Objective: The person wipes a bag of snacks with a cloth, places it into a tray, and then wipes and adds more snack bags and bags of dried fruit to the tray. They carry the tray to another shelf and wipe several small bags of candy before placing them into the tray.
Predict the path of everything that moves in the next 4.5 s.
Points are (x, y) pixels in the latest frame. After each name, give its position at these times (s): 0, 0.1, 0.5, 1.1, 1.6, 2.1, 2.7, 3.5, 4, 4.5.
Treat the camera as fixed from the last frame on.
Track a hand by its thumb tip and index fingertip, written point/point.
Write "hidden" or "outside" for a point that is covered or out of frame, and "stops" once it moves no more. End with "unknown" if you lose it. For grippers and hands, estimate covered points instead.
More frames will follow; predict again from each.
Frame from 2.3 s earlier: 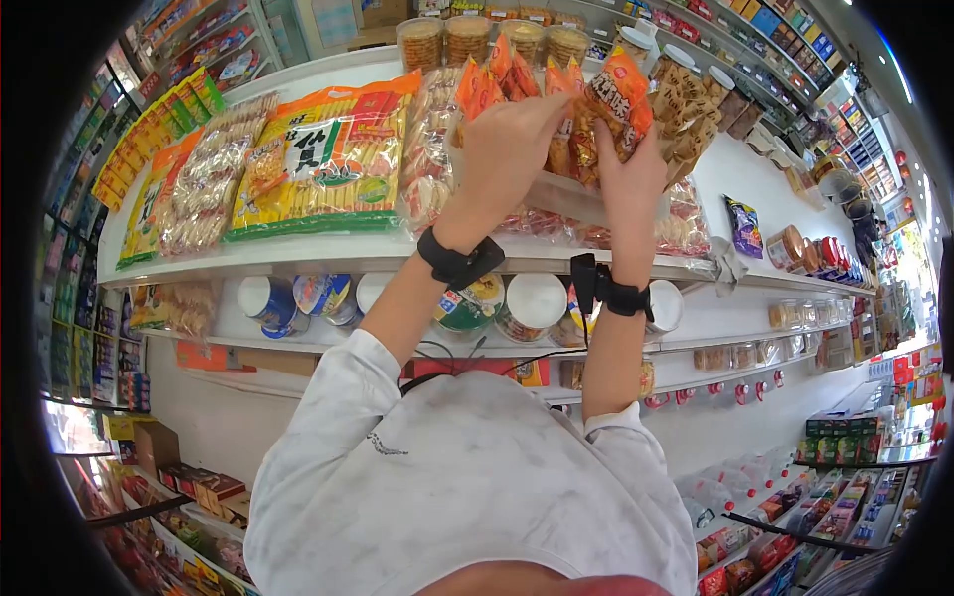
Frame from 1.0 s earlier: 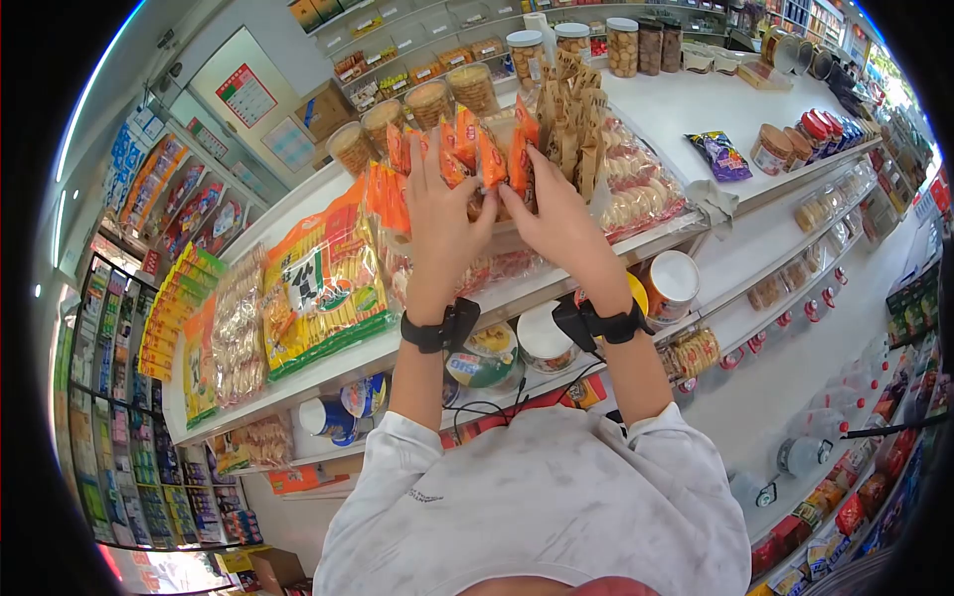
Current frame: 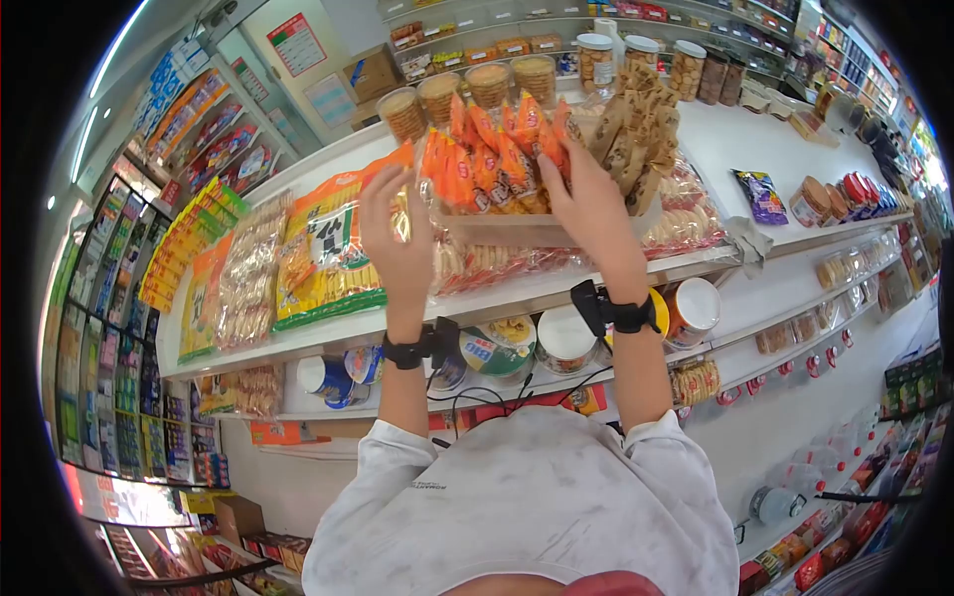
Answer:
orange snack bag: (295, 265) (295, 265) (292, 260) (294, 268) (300, 270) (473, 256) (578, 236) (485, 297) (508, 264) (598, 165)
left hand: (419, 195)/(409, 172) (375, 208)/(366, 190) (301, 268)/(281, 262) (299, 284)/(274, 274) (303, 289)/(274, 271) (428, 328)/(389, 262) (474, 201)/(444, 163) (502, 319)/(485, 251) (498, 316)/(487, 254) (452, 201)/(421, 176)
right hand: (545, 163)/(567, 143) (541, 168)/(564, 141) (565, 203)/(584, 153) (570, 215)/(584, 165) (573, 222)/(590, 172) (498, 313)/(495, 263) (570, 279)/(588, 238) (518, 307)/(521, 267) (483, 343)/(505, 236) (595, 211)/(633, 175)

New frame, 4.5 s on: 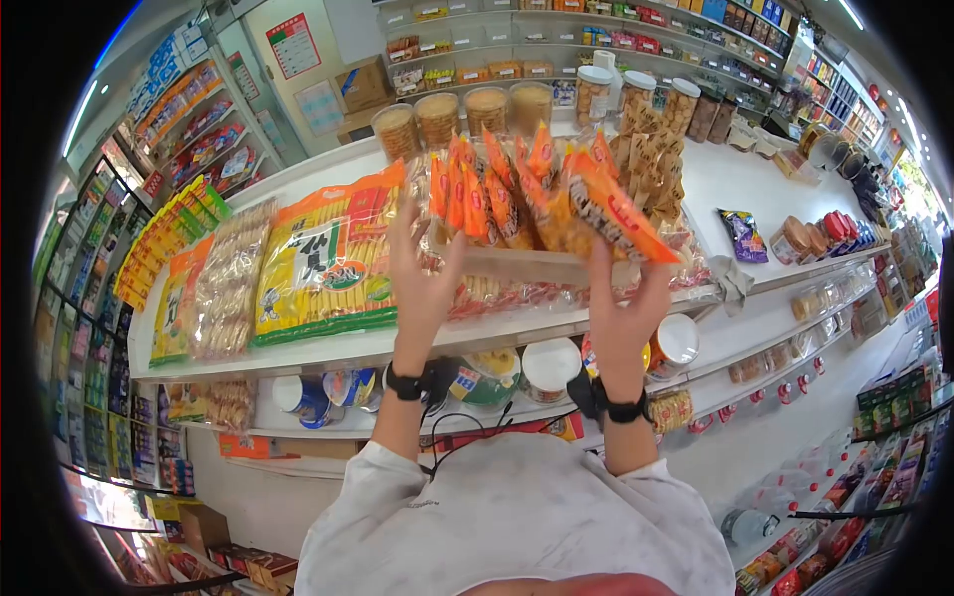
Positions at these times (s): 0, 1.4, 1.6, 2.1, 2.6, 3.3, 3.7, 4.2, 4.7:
orange snack bag: (611, 213) (639, 200) (641, 194) (582, 188) (587, 186) (587, 191) (586, 190) (572, 193) (573, 201)
left hand: (457, 234)/(426, 204) (481, 255)/(463, 223) (483, 256)/(463, 226) (548, 235)/(468, 178) (518, 230)/(464, 181) (514, 226)/(434, 175) (562, 227)/(566, 208) (532, 222)/(539, 210) (571, 207)/(576, 181)
right hand: (603, 256)/(642, 225) (619, 222)/(647, 204) (622, 215)/(653, 198) (571, 220)/(591, 226) (543, 210)/(566, 207) (533, 251)/(554, 251) (588, 255)/(595, 231) (557, 255)/(565, 243) (542, 266)/(552, 257)

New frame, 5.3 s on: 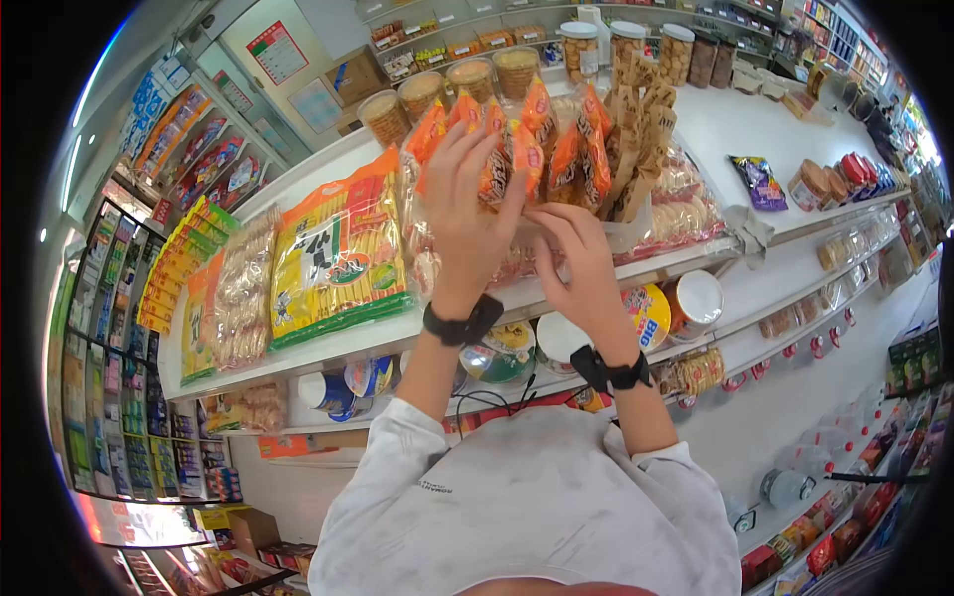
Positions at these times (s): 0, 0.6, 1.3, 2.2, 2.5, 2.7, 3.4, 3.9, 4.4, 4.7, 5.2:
clear plastic tray of orange and brown snack bags: (544, 194) (544, 194) (544, 194) (540, 194) (514, 177) (499, 197) (497, 209) (517, 318) (738, 408) (830, 464) (842, 506)
left hand: (517, 174)/(495, 137) (463, 202)/(416, 170) (420, 177)/(420, 157) (456, 237)/(401, 216) (467, 260)/(431, 241) (428, 269)/(410, 254) (386, 310)/(402, 280) (423, 386)/(443, 367) (625, 437)/(636, 419) (795, 466)/(796, 452) (846, 488)/(847, 477)
right hand: (542, 251)/(540, 216) (497, 221)/(494, 171) (514, 230)/(522, 169) (678, 236)/(684, 204) (599, 273)/(576, 260) (650, 232)/(637, 219) (584, 284)/(580, 271) (582, 408)/(583, 383) (786, 490)/(783, 452) (835, 548)/(844, 523) (825, 568)/(835, 559)

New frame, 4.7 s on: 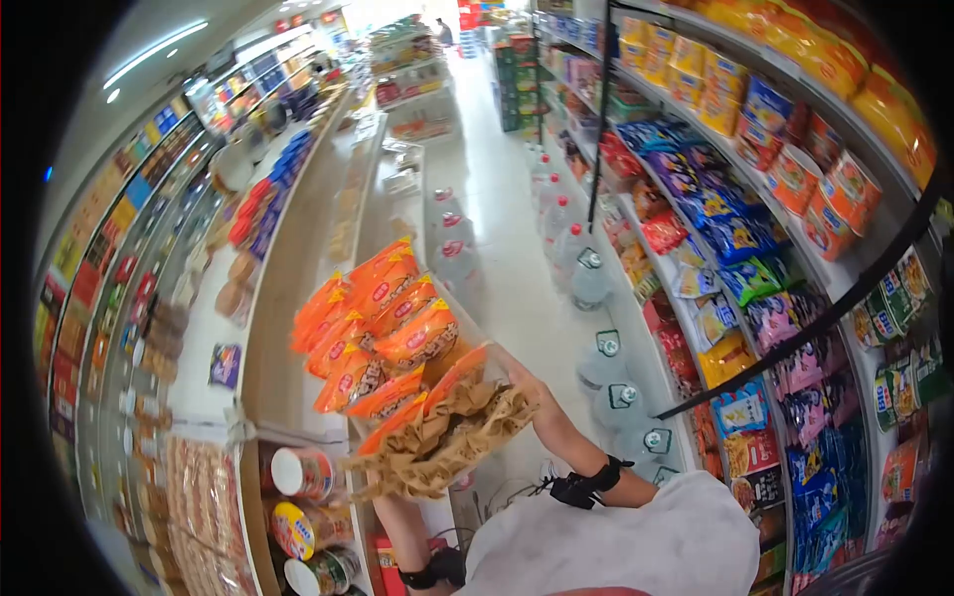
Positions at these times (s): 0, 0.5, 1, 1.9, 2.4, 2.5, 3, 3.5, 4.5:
clear plastic tray of orange and brown snack bags: (414, 380) (528, 297) (523, 251) (548, 171) (536, 141) (539, 137) (538, 123) (525, 116) (511, 126)
left hand: (370, 466)/(381, 441) (470, 328)/(470, 316) (472, 257)/(476, 254) (521, 168)/(517, 171) (507, 137)/(510, 137) (509, 134)/(514, 133) (511, 116)/(518, 113) (502, 104)/(506, 104) (493, 111)/(495, 112)
right hand: (516, 375)/(495, 348) (599, 327)/(602, 297) (568, 259)/(575, 254) (582, 178)/(585, 175) (546, 141)/(558, 149) (545, 134)/(556, 145) (550, 123)/(552, 131) (570, 138)/(565, 141) (594, 170)/(594, 172)

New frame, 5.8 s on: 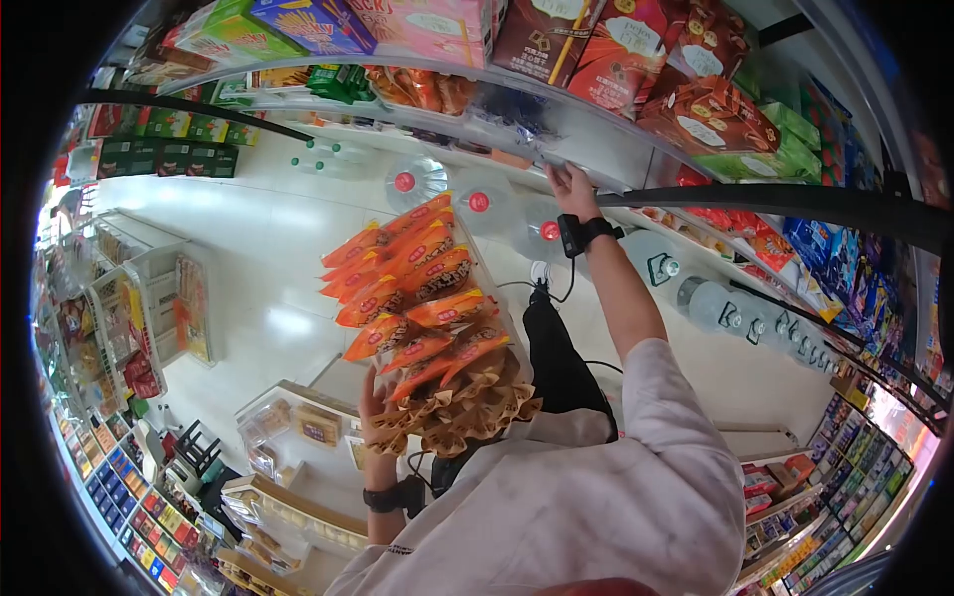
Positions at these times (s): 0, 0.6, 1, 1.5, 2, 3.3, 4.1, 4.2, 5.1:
clear plastic tray of orange and brown snack bags: (435, 328) (432, 330) (429, 331) (430, 332) (431, 334) (557, 283) (573, 239) (567, 233) (584, 220)
left hand: (394, 383)/(373, 357) (394, 384)/(376, 362) (393, 395)/(375, 371) (396, 402)/(378, 378) (400, 401)/(382, 379) (478, 312)/(482, 267) (495, 235)/(510, 195) (497, 234)/(510, 190) (505, 234)/(520, 192)
right hand: (568, 162)/(557, 161) (572, 163)/(557, 157) (529, 146)/(510, 137) (492, 149)/(484, 128) (464, 133)/(453, 118) (606, 341)/(586, 340) (585, 316)/(566, 300) (570, 317)/(557, 302) (626, 291)/(605, 279)

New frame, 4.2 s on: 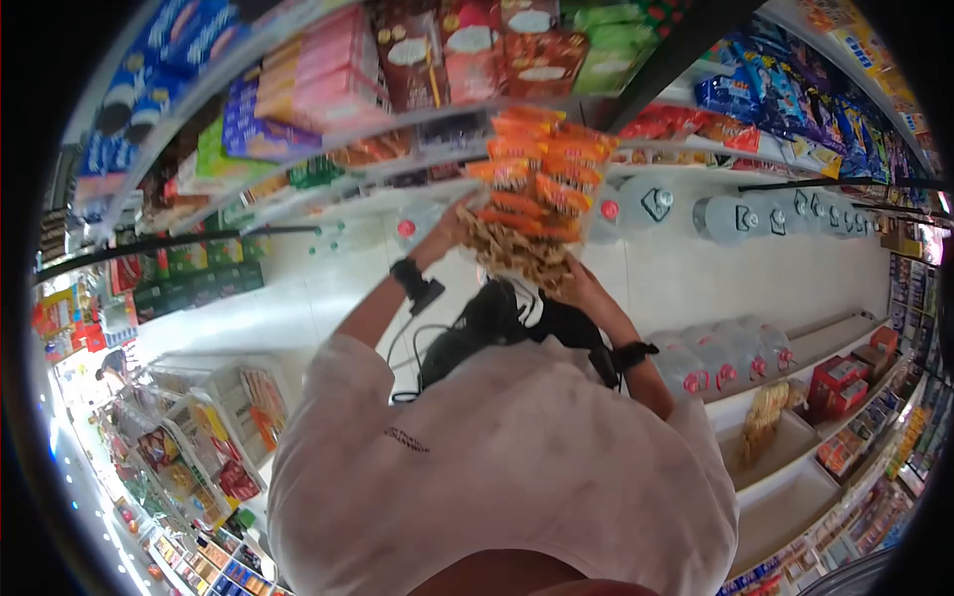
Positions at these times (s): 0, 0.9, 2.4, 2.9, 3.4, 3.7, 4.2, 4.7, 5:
clear plastic tray of orange and brown snack bags: (534, 201) (535, 193) (539, 123) (542, 123) (546, 127) (548, 127) (545, 129) (542, 131) (550, 126)
clear plastic tray of purple candies: (452, 139) (452, 139) (450, 139) (448, 138) (441, 158) (437, 181) (408, 206) (426, 223) (451, 240)
left hand: (481, 227)/(479, 190) (485, 223)/(486, 188) (460, 157)/(452, 137) (463, 157)/(450, 149) (448, 210)/(443, 198) (430, 255)/(432, 242) (395, 295)/(406, 265) (386, 308)/(390, 273) (395, 289)/(407, 282)
right hand: (565, 264)/(555, 259) (596, 222)/(583, 223) (543, 138)/(527, 137) (545, 139)/(531, 137) (545, 138)/(543, 130) (542, 136)/(558, 126) (540, 135)/(547, 130) (542, 147)/(561, 146) (550, 149)/(557, 144)

